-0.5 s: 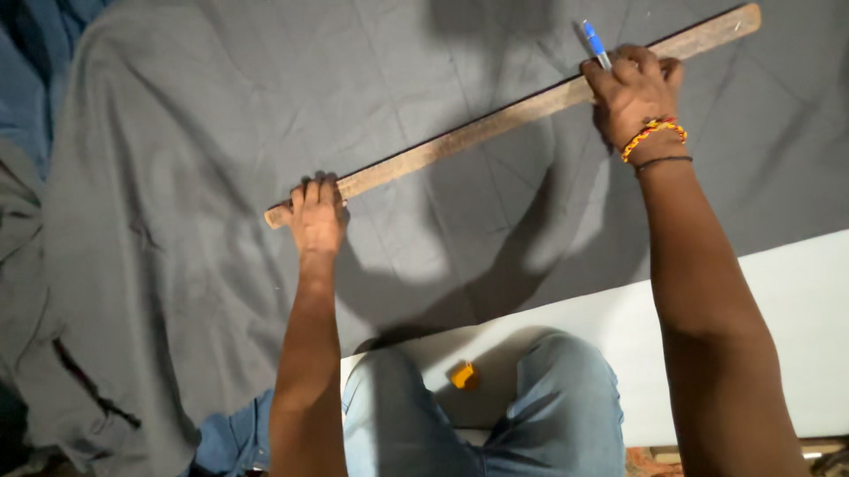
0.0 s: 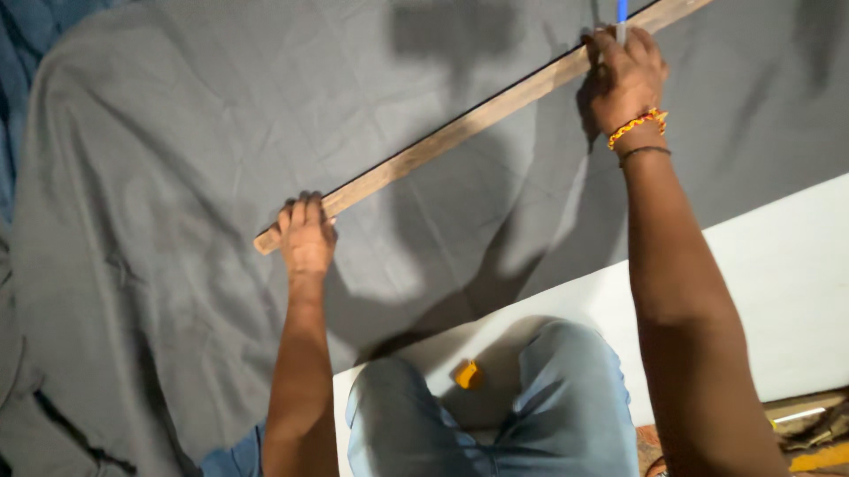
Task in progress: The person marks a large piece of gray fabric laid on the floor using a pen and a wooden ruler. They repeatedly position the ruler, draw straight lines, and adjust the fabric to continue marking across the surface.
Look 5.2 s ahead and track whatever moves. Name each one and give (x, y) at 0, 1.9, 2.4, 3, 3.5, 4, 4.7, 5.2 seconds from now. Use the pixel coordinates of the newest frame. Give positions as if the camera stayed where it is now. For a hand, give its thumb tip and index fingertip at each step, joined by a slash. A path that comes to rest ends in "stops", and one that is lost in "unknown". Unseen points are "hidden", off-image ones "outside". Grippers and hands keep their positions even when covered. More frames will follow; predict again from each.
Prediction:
long wooden ruler: (494, 110) (485, 121) (491, 117) (483, 125) (472, 132) (493, 120) stops
blue ballpoint pen: (621, 23) hidden hidden (631, 138) (383, 228) (378, 230) (423, 197) (363, 231)
left hand: (333, 217)/(317, 188) (333, 221)/(317, 186) (329, 222)/(317, 192) (341, 203)/(321, 166) (373, 180)/(419, 157) (375, 180)/(416, 163) (361, 187)/(414, 161) (359, 193)/(412, 162)

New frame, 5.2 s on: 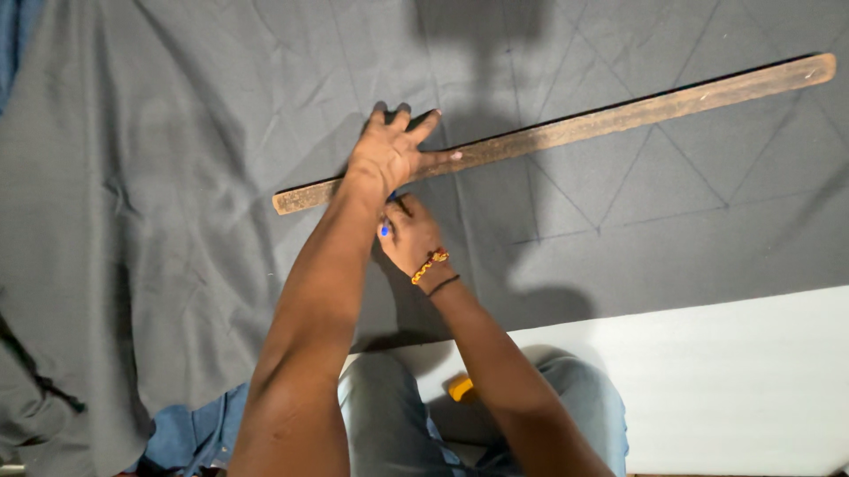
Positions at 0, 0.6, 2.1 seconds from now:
long wooden ruler: (557, 133) (539, 134) outside
blue ballpoint pen: (389, 215) (637, 184) outside
left hand: (396, 173)/(460, 155) (392, 171)/(462, 146) (341, 22)/outside
right hand: (382, 223)/(383, 212) (609, 181)/(616, 162) outside

